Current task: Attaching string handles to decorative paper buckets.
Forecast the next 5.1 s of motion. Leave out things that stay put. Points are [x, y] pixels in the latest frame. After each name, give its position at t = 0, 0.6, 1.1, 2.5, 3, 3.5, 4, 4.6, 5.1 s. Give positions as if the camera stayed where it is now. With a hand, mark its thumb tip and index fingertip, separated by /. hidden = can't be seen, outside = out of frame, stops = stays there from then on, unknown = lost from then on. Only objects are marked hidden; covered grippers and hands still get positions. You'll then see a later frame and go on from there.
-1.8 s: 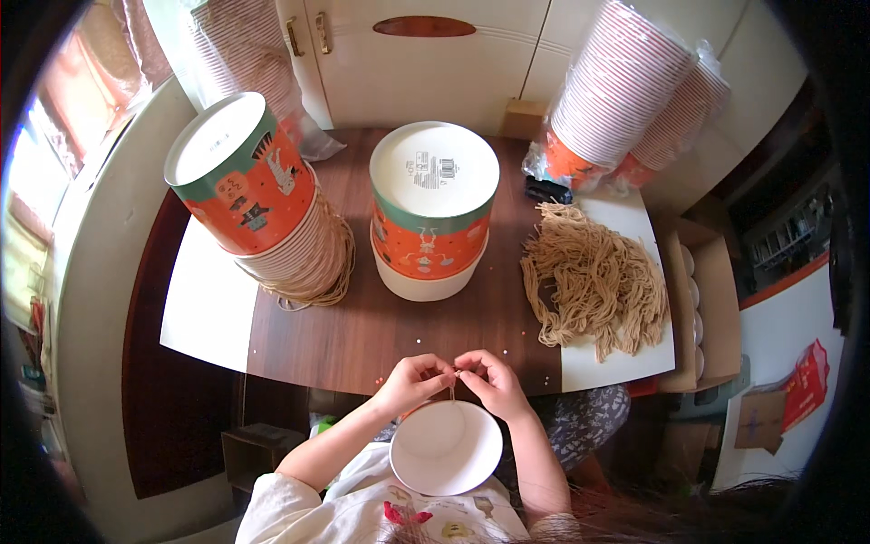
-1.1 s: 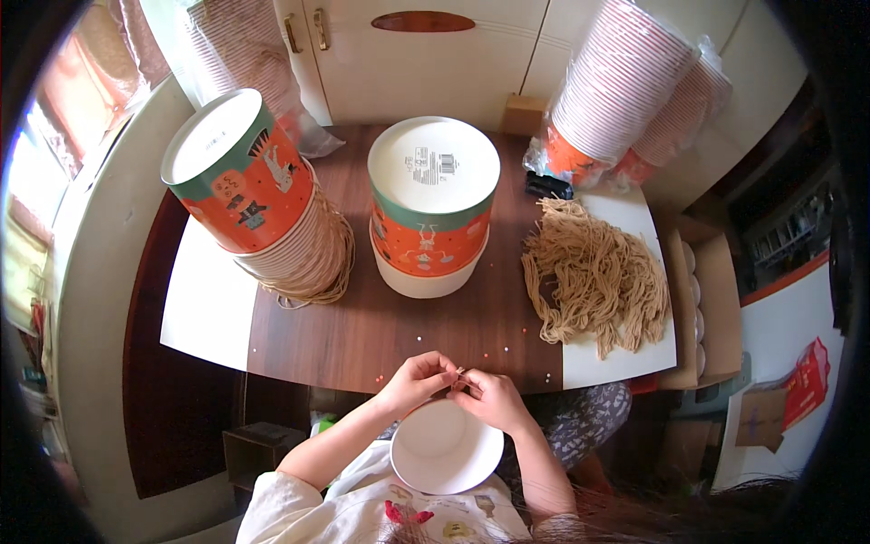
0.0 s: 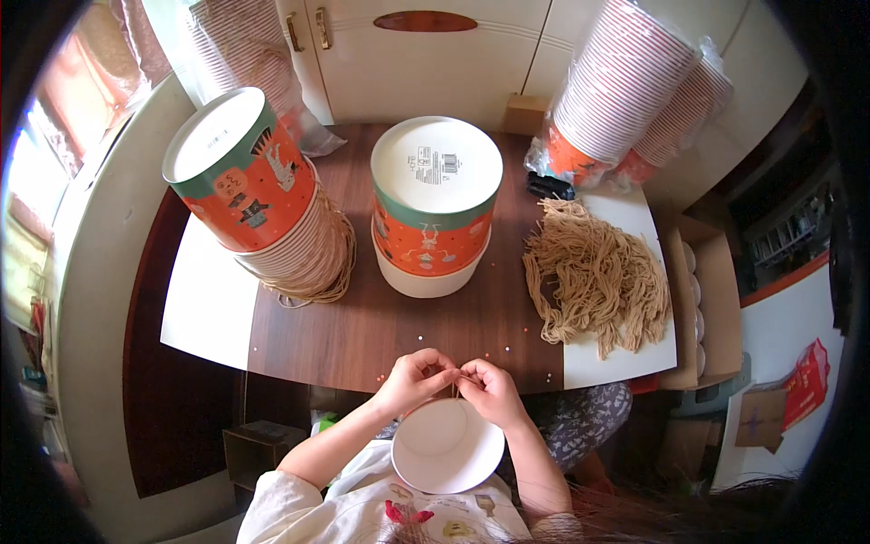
left hand: [455, 373]/[452, 372] [449, 366]/[451, 370] [447, 361]/[447, 365] [453, 362]/[454, 368] [451, 354]/[450, 359] [449, 356]/[450, 360] [451, 355]/[454, 355] [463, 379]/[460, 379] [462, 381]/[459, 381]
right hand: [457, 378]/[458, 379] [457, 373]/[458, 375] [459, 377]/[461, 377] [463, 362]/[468, 358] [451, 382]/[456, 380] [456, 369]/[453, 376] [457, 365]/[448, 366] [466, 363]/[477, 346] [472, 363]/[484, 347]

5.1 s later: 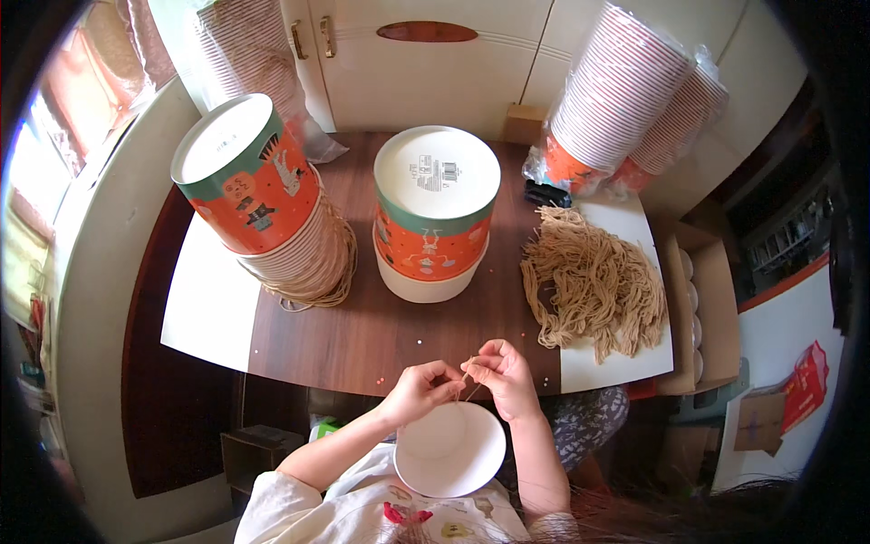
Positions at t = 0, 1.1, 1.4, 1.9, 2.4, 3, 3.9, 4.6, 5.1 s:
orange paper bucket with white interior: [450, 449] [452, 450] [452, 450] [452, 449] [477, 443] [497, 438] [502, 437] [501, 437] [466, 444]
tan string handle: [468, 382] [485, 382] [483, 384] [485, 381] [490, 386] [512, 398] [534, 401] [541, 429] [502, 422]
left hand: [460, 384]/[458, 383] [478, 388]/[476, 381] [478, 389]/[476, 383] [478, 385]/[477, 384] [476, 383]/[473, 379] [504, 408]/[507, 391] [506, 408]/[503, 403] [499, 404]/[497, 398] [452, 397]/[445, 388]
right hand: [471, 366]/[483, 350] [489, 376]/[493, 364] [484, 377]/[488, 373] [488, 371]/[493, 371] [498, 380]/[499, 366] [525, 387]/[525, 359] [558, 395]/[571, 368] [591, 449]/[608, 436] [563, 457]/[572, 435]

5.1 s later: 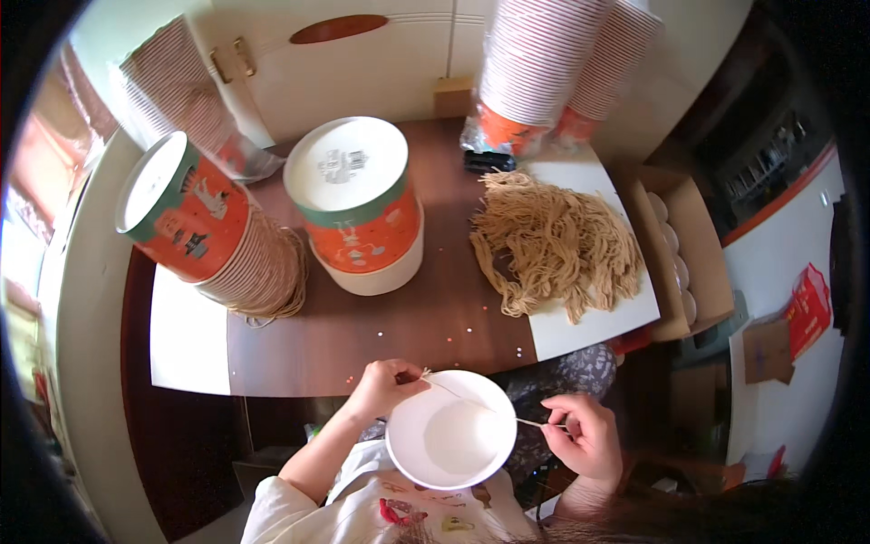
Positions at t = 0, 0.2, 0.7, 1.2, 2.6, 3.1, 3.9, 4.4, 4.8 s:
orange paper bucket with white interior: [450, 430] [427, 427] [417, 438] [414, 437] [404, 428] [404, 428] [411, 430] [406, 440] [418, 432]
tan string handle: [476, 403] [459, 402] [426, 402] [428, 403] [452, 407] [438, 436] [431, 430] [420, 429] [428, 436]
left hand: [425, 384]/[418, 376] [391, 392]/[386, 380] [390, 396]/[390, 382] [398, 396]/[396, 375] [423, 453]/[430, 456] [422, 437]/[430, 445] [410, 439]/[402, 437] [362, 432]/[351, 431] [395, 411]/[388, 395]
right hand: [544, 430]/[547, 407] [508, 431]/[520, 411] [470, 428]/[488, 435] [466, 443]/[478, 450] [474, 387]/[448, 387] [448, 461]/[457, 461] [442, 463]/[440, 461] [435, 471]/[430, 468] [398, 481]/[400, 477]

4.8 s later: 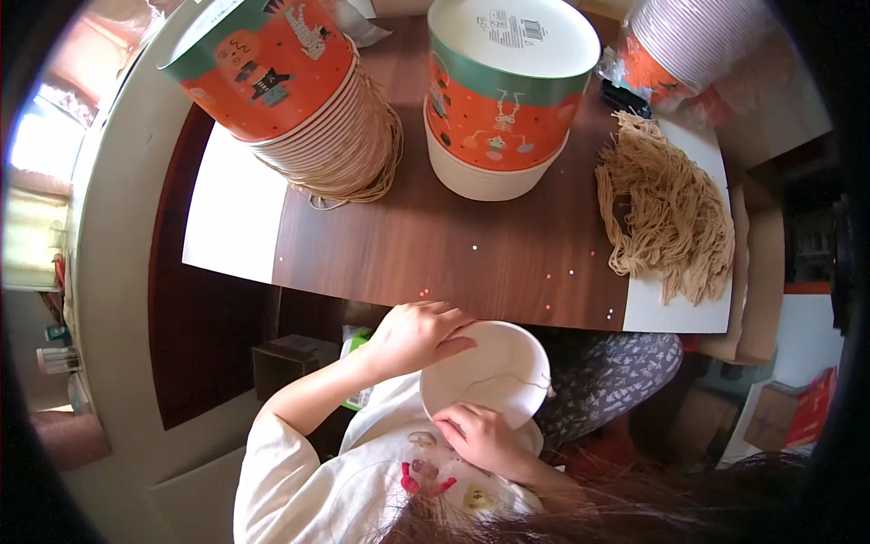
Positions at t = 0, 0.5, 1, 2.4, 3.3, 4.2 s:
orange paper bucket with white interior: [484, 375] [462, 377] [457, 378] [479, 381] [491, 376] [492, 377]
tan string handle: [489, 379] [472, 375] [467, 381] [483, 381] [512, 391] [524, 396]
left hand: [465, 344]/[462, 323] [402, 365]/[402, 350] [397, 385]/[383, 375] [419, 386]/[410, 370] [424, 389]/[431, 356] [422, 369]/[429, 363]
right hand: [441, 423]/[444, 419] [415, 434]/[418, 428] [418, 450]/[426, 441] [430, 413]/[432, 409] [460, 383]/[460, 380] [480, 366]/[480, 365]

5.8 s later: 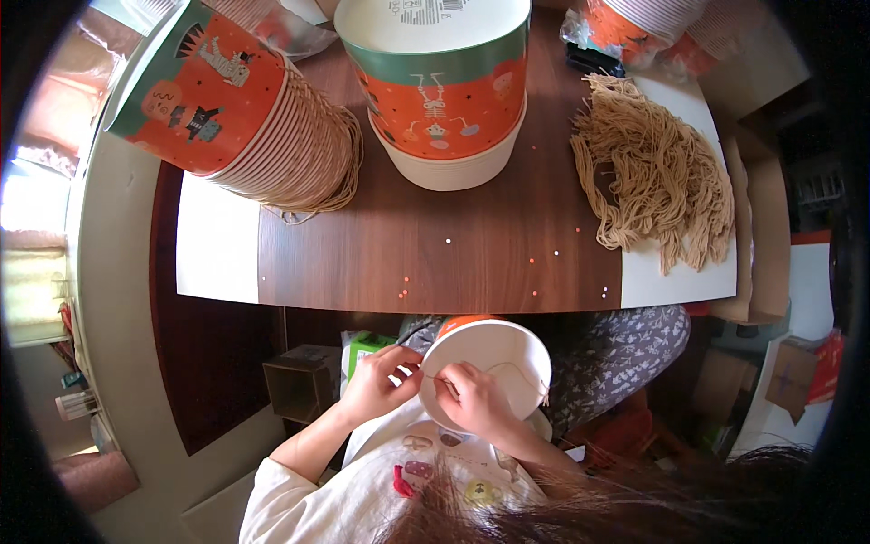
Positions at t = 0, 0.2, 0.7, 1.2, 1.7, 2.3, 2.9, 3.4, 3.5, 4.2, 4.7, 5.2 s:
orange paper bucket with white interior: [485, 373] [485, 373] [485, 374] [487, 373] [488, 372] [496, 365] [498, 374] [507, 364] stops
tan string handle: [503, 364] [502, 365] [503, 364] [504, 365] [435, 375] [469, 379] [465, 362] [474, 359] [477, 360] [474, 370] [477, 369] [471, 373]
left hand: [418, 376]/[419, 363] [418, 376]/[419, 362] [419, 375]/[420, 362] [419, 376]/[420, 364] [409, 374]/[413, 368] [460, 375]/[462, 369] [458, 358]/[467, 366] [467, 359]/[474, 367] [471, 360]/[479, 365] [471, 367]/[468, 366] [469, 367]/[462, 360] [457, 380]/[454, 366]
right hand: [438, 382]/[443, 377] [437, 383]/[440, 378] [435, 380]/[440, 377] [431, 379]/[438, 376] [438, 381]/[442, 375] [478, 399]/[474, 392] [477, 355]/[474, 346] [477, 370]/[484, 365] [481, 369]/[490, 366] [465, 402]/[468, 397] [480, 377]/[482, 372] [480, 373]/[484, 370]

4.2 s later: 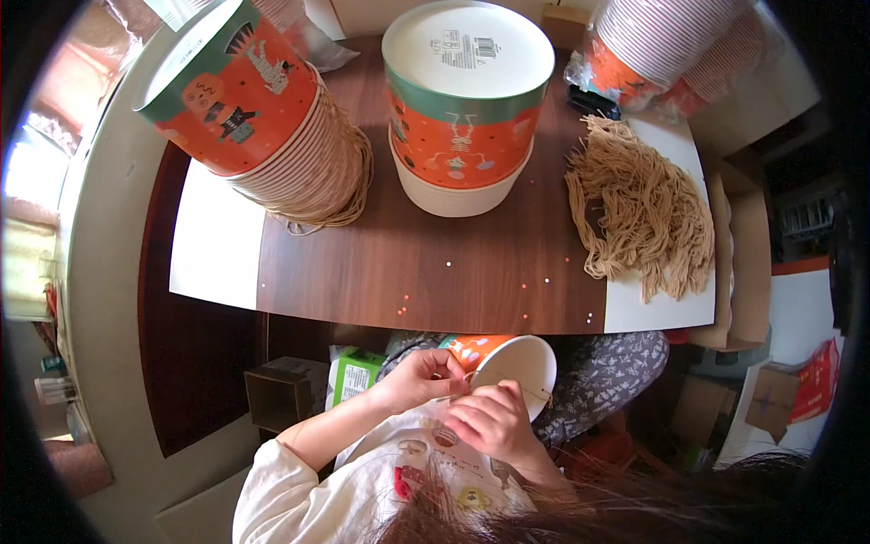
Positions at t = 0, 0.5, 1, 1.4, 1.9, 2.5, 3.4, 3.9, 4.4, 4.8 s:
right hand: [457, 414]/[460, 410] [471, 392]/[474, 387] [471, 388]/[475, 385] [473, 386]/[477, 383] stops

